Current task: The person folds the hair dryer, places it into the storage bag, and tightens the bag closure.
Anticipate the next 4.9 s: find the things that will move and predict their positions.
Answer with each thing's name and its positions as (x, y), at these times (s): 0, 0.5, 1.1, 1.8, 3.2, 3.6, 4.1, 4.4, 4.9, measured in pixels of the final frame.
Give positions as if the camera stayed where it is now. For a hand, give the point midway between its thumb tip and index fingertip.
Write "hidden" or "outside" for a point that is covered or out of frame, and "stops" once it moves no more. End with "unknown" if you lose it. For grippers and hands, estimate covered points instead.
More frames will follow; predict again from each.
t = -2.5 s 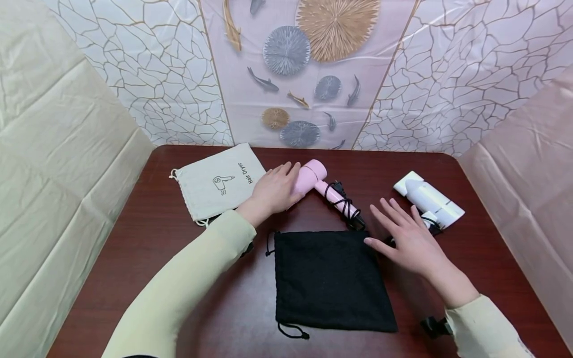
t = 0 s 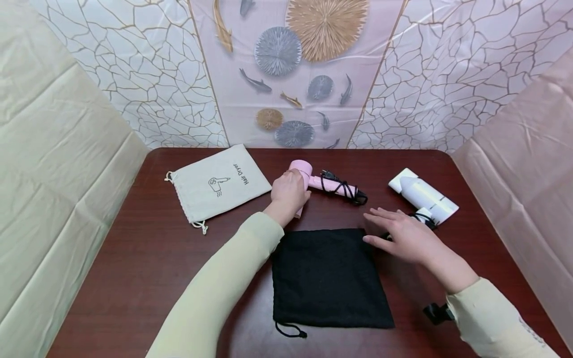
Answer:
pink folding hair dryer: (305, 183) (305, 184) (304, 183) (299, 185) (304, 195) stops
left hand: (307, 184) (303, 178) (301, 183) (300, 191) (313, 204) stops
right hand: (369, 227) (369, 227) (369, 227) (367, 225) (366, 224) (367, 224) (367, 222) (365, 216) (355, 194)

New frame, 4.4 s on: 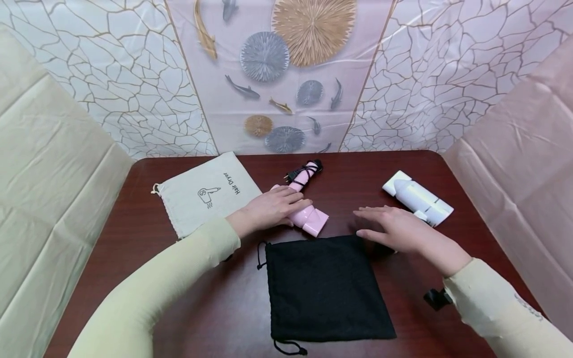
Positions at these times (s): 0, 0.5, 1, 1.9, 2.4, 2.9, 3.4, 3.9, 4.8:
left hand: (307, 213) (306, 211) (304, 216) (301, 214) (298, 212) (299, 214) (302, 212) (298, 216) (292, 218)
right hand: (360, 223) (349, 200) (330, 179) (312, 174) (309, 173) (312, 176) (312, 177) (318, 179) (311, 187)

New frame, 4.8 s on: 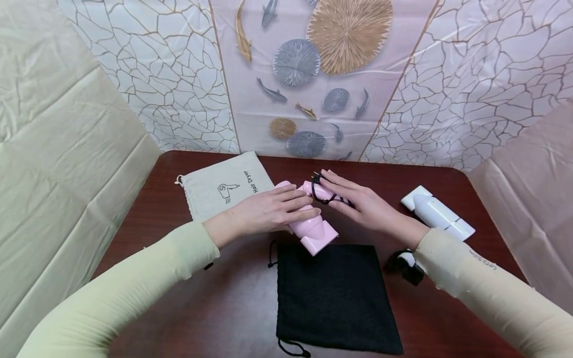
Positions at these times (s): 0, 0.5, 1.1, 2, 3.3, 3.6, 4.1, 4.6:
left hand: (310, 221) (314, 221) (315, 220) (310, 215) (321, 218) (325, 218) (328, 216) (323, 215)
right hand: (331, 192) (334, 196) (333, 197) (326, 199) (350, 210) (351, 212) stops

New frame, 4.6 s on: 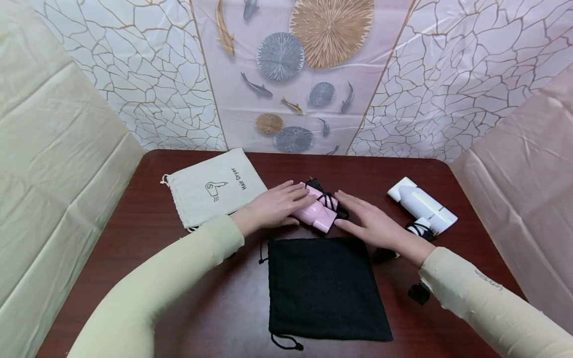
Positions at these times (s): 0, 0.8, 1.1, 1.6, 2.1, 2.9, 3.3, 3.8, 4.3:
beige drawstring hair dryer bag: (215, 187) (215, 187) (215, 187) (215, 187) (216, 188) (220, 189) (228, 192) (237, 193) (245, 195)
left hand: (312, 209) (227, 194) (200, 195) (184, 197) (181, 201) (188, 205) (202, 210) (218, 206) (239, 201)
right hand: (341, 207) (334, 207) (331, 208) (322, 208) (316, 211) (315, 209) (313, 209) (314, 208) (320, 204)

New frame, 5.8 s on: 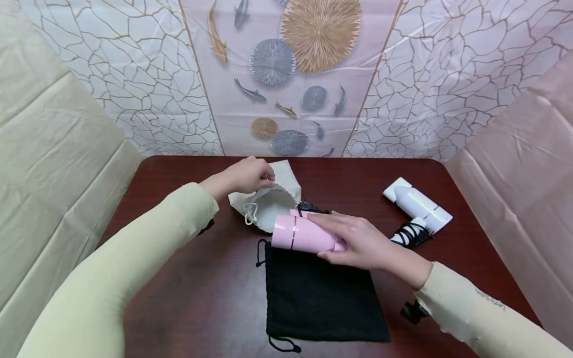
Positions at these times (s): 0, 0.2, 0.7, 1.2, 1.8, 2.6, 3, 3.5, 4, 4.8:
pink folding hair dryer: (308, 232) (306, 236) (308, 226) (310, 219) (307, 213) (304, 209) (301, 210) stops
left hand: (279, 186) (284, 184) (286, 193) (286, 202) (282, 196) (291, 191) stops
right hand: (320, 233) (316, 237) (317, 228) (319, 221) (317, 215) (309, 213) (304, 213) (302, 213) (314, 218) (310, 212)

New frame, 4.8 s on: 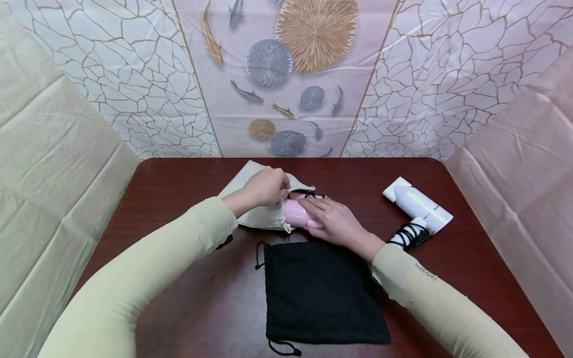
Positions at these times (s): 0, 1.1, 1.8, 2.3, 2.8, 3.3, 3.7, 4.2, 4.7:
pink folding hair dryer: (295, 211) (291, 211) (289, 212) (288, 213) (285, 210) (281, 206) stops
left hand: (289, 194) (296, 192) (295, 197) (292, 199) (297, 202) (296, 203) (299, 206) (294, 222) (286, 230)
right hand: (308, 213) (299, 214) (318, 211) (317, 215) (310, 209) (301, 206) (311, 204) (319, 200) (314, 202)

